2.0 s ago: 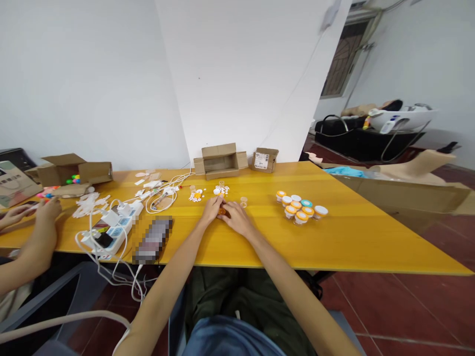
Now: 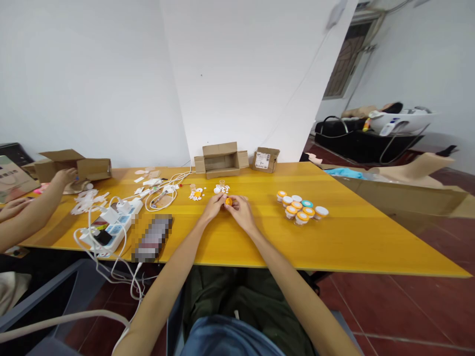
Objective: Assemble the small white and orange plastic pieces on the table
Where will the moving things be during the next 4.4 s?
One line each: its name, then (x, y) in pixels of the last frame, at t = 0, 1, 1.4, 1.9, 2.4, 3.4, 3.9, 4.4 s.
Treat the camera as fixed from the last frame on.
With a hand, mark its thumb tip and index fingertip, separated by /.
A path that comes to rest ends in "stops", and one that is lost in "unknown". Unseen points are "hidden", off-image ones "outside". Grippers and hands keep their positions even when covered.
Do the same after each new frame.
right hand: (224, 205)/(223, 199) (223, 206)/(222, 199) (224, 205)/(222, 200) (224, 205)/(222, 201) (224, 205)/(221, 202) (223, 205)/(221, 200) (228, 198)/(227, 196) (237, 193)/(231, 196)

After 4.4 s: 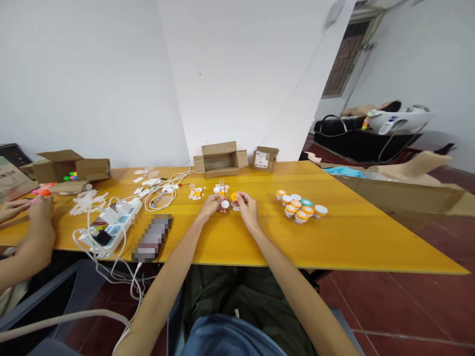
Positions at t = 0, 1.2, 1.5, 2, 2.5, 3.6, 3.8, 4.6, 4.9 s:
round orange plastic cap: (235, 197) hidden hidden hidden hidden (231, 208) stops
round white plastic disc: (225, 205) (221, 201) (222, 204) (223, 207) (222, 208) (223, 209) (223, 209) (224, 215) (224, 215)
left hand: (228, 197)/(226, 201) (225, 195)/(222, 199) (228, 198)/(225, 201) (231, 199)/(227, 204) (229, 202)/(225, 206) (231, 203)/(224, 208) (231, 204)/(225, 208) (236, 208)/(227, 212) (236, 208)/(228, 213)
right hand: (236, 193)/(231, 196) (226, 209)/(222, 210) (227, 205)/(221, 206) (228, 206)/(223, 209) (226, 208)/(221, 212) (236, 212)/(232, 215) (237, 211)/(233, 214) (227, 215)/(221, 219) (227, 215)/(222, 220)

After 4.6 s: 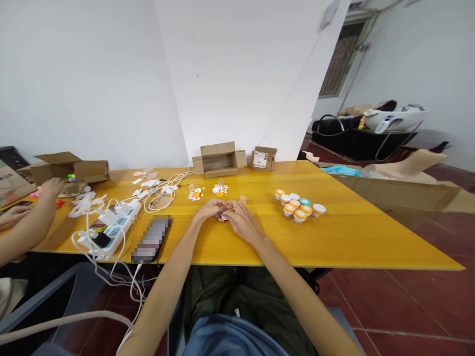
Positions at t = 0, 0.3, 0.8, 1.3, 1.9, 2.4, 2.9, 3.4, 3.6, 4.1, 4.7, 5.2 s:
round white plastic disc: (223, 216) (224, 216) (224, 216) (221, 210) (223, 211) (225, 213) (225, 213) (229, 207) (230, 205) (229, 204) (224, 208) (221, 210)
left hand: (235, 208)/(227, 213) (235, 208)/(227, 213) (235, 210)/(227, 213) (229, 204)/(223, 207) (231, 205)/(225, 207) (230, 206)/(227, 208) (233, 202)/(226, 208) (230, 211)/(227, 209) (232, 211)/(227, 209) (225, 204)/(222, 205) (218, 196)/(217, 203) (221, 200)/(221, 205)
right hand: (226, 215)/(220, 220) (227, 215)/(221, 221) (227, 215)/(222, 220) (232, 208)/(227, 212) (230, 211)/(225, 213) (224, 217)/(222, 215) (225, 216)/(222, 213) (228, 210)/(225, 209) (229, 208)/(228, 208) (230, 207)/(226, 208) (220, 210)/(217, 212) (223, 214)/(222, 215)

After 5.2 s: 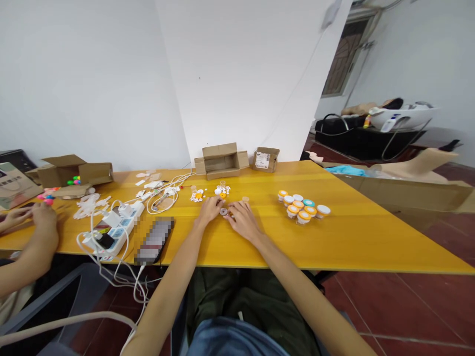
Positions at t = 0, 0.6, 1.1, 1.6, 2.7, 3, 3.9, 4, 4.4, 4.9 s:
left hand: (223, 201)/(223, 206) (230, 205)/(233, 207) (233, 207)/(235, 208) (235, 206)/(234, 209) (228, 203)/(231, 206) (226, 203)/(232, 202) (227, 208)/(229, 207) (226, 208)/(229, 208) (229, 207)/(232, 205) (231, 205)/(233, 204)
right hand: (225, 215)/(225, 216) (234, 202)/(231, 206) (234, 202)/(232, 207) (235, 201)/(233, 207) (231, 211)/(228, 215) (228, 215)/(225, 218) (249, 200)/(245, 201) (250, 200)/(247, 200) (245, 203)/(243, 199) (243, 201)/(242, 198)

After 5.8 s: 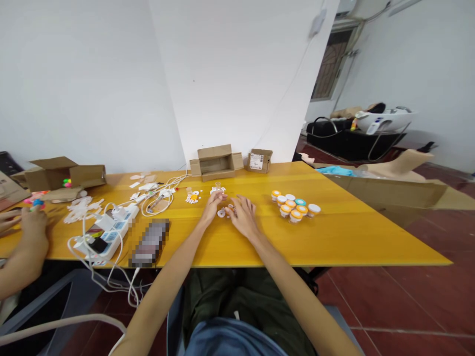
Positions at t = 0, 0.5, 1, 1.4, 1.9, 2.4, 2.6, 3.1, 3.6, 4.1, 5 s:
left hand: (222, 197)/(224, 194) (217, 193)/(221, 195) (220, 197)/(224, 199) (224, 204)/(226, 203) (223, 209)/(227, 209) (225, 208)/(228, 209) (224, 210)/(228, 209) (226, 210)/(227, 208) (226, 208)/(227, 209) (230, 209)/(228, 212) (230, 209)/(229, 211)
right hand: (227, 208)/(226, 203) (223, 215)/(219, 217) (230, 209)/(225, 211) (227, 215)/(223, 216) stops

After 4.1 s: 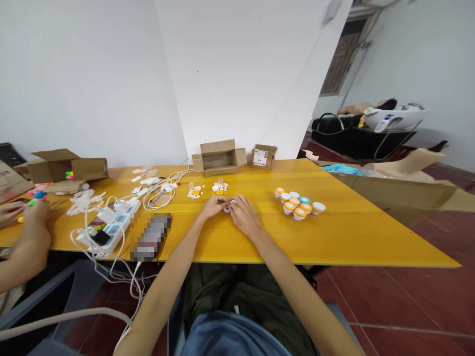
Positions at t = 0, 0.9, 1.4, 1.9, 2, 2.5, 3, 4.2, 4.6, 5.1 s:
round white plastic disc: (227, 209) (228, 210) (228, 210) (228, 210) (228, 210) (230, 210) hidden (234, 202) (240, 188) (236, 184)
left hand: (232, 205)/(229, 208) (232, 205)/(231, 207) (231, 206)/(231, 207) (229, 202)/(230, 204) (229, 202)/(231, 204) (240, 213)/(239, 196) (239, 212)/(237, 195) (222, 194)/(224, 194) stops
right hand: (229, 208)/(225, 210) (232, 210)/(226, 211) (234, 211)/(225, 211) (246, 199)/(239, 196) (247, 198)/(241, 194) (244, 194)/(239, 196) (242, 193)/(236, 196) (230, 203)/(231, 201) (235, 188)/(237, 186) (233, 184)/(234, 183)

